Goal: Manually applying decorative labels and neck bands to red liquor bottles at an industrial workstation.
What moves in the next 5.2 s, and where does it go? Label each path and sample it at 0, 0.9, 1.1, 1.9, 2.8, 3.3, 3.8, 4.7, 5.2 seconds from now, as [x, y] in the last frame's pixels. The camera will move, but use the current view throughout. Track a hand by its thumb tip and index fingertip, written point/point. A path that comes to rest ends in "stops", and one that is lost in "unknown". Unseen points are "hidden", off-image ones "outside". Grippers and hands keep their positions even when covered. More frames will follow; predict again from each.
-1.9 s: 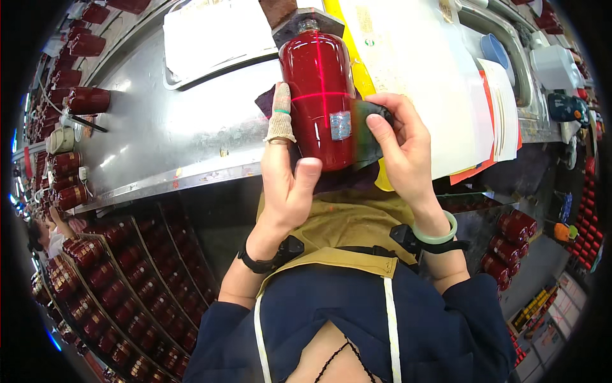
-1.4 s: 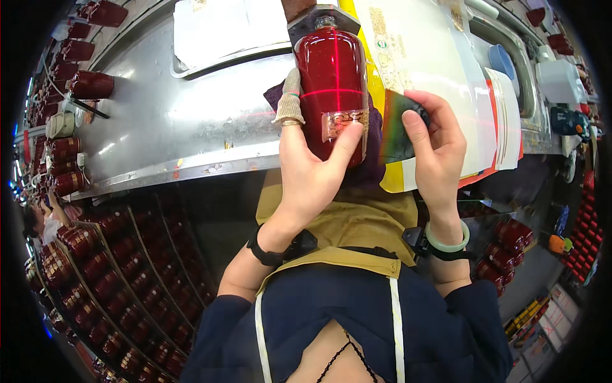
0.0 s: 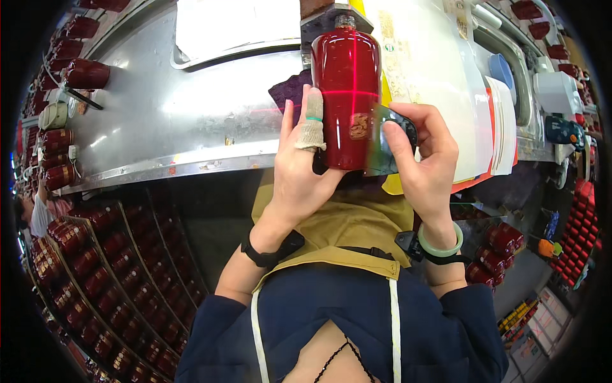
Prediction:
dark green squeegee: [388, 139] [348, 142] [341, 133] [447, 78] [358, 108] [330, 158] [376, 57] [326, 194] [383, 80]
left hand: [347, 159]/[316, 94] [305, 110]/[314, 73] [319, 188]/[289, 84] [339, 154]/[358, 109] [347, 154]/[302, 98] [341, 156]/[293, 96] [331, 153]/[300, 97] [330, 153]/[303, 99] [344, 154]/[306, 95]
right hand: [386, 126]/[391, 111] [373, 146]/[367, 134] [369, 135]/[362, 125] [448, 80]/[467, 73] [373, 123]/[371, 108] [361, 149]/[347, 144] [368, 97]/[367, 80] [353, 180]/[342, 188] [384, 101]/[381, 86]

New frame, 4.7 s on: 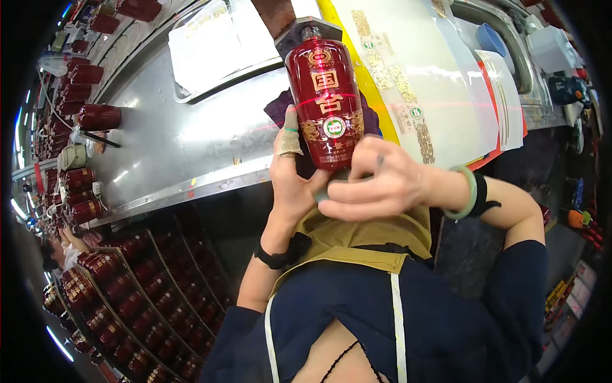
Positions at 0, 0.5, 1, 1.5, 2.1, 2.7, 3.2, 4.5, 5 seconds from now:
dark green squeegee: [323, 196] [354, 78] [323, 180] [391, 111] [356, 120] [388, 73] [358, 103] [325, 166] [358, 89]
left hand: [330, 158]/[294, 111] [342, 156]/[291, 108] [331, 155]/[289, 113] [322, 163]/[322, 146] [336, 158]/[311, 123] [342, 158]/[336, 113] [347, 154]/[311, 108] [334, 153]/[304, 118] [342, 156]/[300, 113]
right hand: [348, 179]/[336, 188] [362, 98]/[352, 84] [351, 164]/[338, 159] [383, 125]/[390, 104] [375, 141]/[367, 133] [387, 80]/[388, 66] [372, 128]/[365, 122] [355, 167]/[340, 158] [364, 111]/[354, 101]

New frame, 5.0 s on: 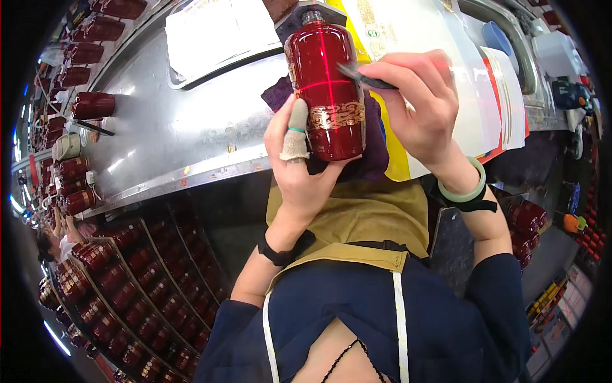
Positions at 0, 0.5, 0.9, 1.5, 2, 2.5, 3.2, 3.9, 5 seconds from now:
dark green squeegee: [361, 77] [330, 161] [381, 77] [341, 146] [339, 173] outside [384, 14] [368, 38] [370, 45]
left hand: [341, 146]/[299, 100] [332, 147]/[307, 102] [339, 141]/[354, 108] [326, 145]/[301, 101] [334, 145]/[298, 97] [333, 144]/[293, 98] [348, 138]/[301, 51] [306, 51]/[302, 36] [309, 49]/[305, 34]
right hand: [367, 100]/[357, 89] [362, 152]/[355, 148] [387, 83]/[387, 72] [375, 161]/[356, 156] [375, 163]/[356, 156] [331, 20]/[322, 5] outside [368, 24]/[362, 9] [372, 29]/[369, 15]

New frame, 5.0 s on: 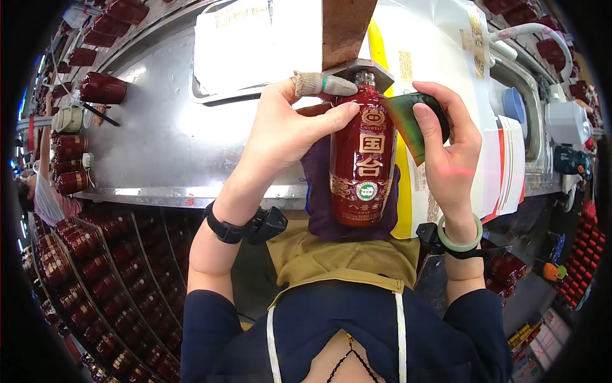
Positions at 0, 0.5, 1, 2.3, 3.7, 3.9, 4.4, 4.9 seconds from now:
dark green squeegee: [412, 123] [413, 125] [410, 120] [408, 120] [350, 132] [344, 239] [449, 184] hidden
left hand: [354, 112]/[351, 90] [354, 111]/[353, 91] [354, 112]/[353, 90] [349, 108]/[351, 90] [245, 180]/[293, 135] [309, 257]/[298, 157] [344, 209]/[310, 165] [352, 198]/[329, 158]
right hand: [419, 107]/[419, 90] [421, 108]/[420, 92] [374, 117]/[393, 95] [371, 115]/[390, 96] [368, 136]/[359, 121] [374, 228]/[364, 235] [452, 184]/[457, 169] [507, 129]/[515, 137]

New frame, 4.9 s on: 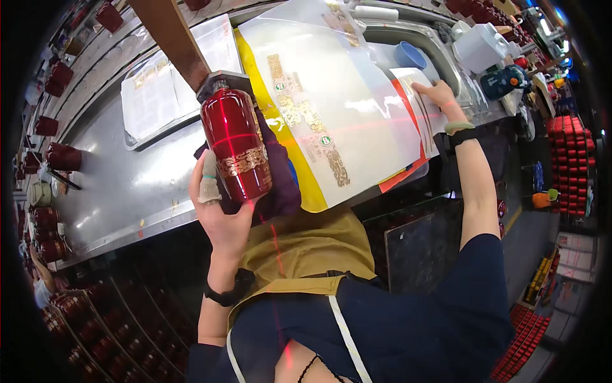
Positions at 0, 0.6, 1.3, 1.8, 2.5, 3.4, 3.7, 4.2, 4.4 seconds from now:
thin gold decal strip: [424, 107] [429, 106] [262, 192] stops
left hand: [254, 187]/[211, 154] [261, 188]/[213, 154] [248, 203]/[217, 167] [238, 192]/[217, 164] [240, 192]/[216, 164] [245, 192]/[216, 164] [239, 198]/[211, 171] [251, 201]/[248, 190] [249, 197]/[242, 188]
right hand: [415, 82]/[429, 87] [422, 81]/[419, 81] [276, 190]/[280, 188] [274, 187]/[283, 186] stops

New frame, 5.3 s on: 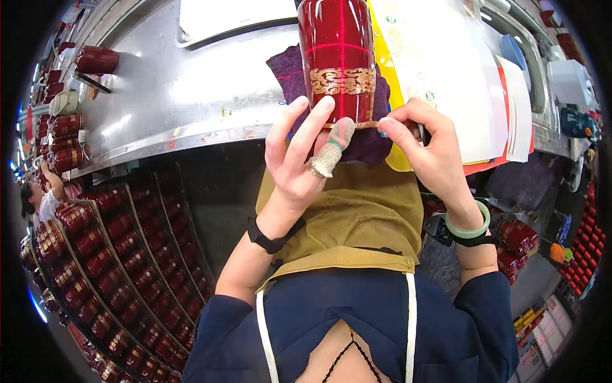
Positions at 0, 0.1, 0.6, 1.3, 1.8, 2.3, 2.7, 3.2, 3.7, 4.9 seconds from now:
dark green squeegee: [420, 133] [419, 133] [429, 143] [433, 148] [428, 138] [422, 135] stops
left hand: [337, 127]/[332, 112] [341, 127]/[338, 113] [328, 122]/[321, 114] [324, 125]/[308, 102] [323, 126]/[315, 107] [327, 123]/[321, 112] [329, 126]/[319, 109] [321, 125]/[310, 108] [340, 127]/[336, 111] [325, 125]/[316, 107]
right hand: [382, 126]/[387, 127] [382, 126]/[387, 128] [385, 132]/[393, 135] [389, 139]/[397, 138] [387, 128]/[396, 131] [382, 126]/[390, 129] stops

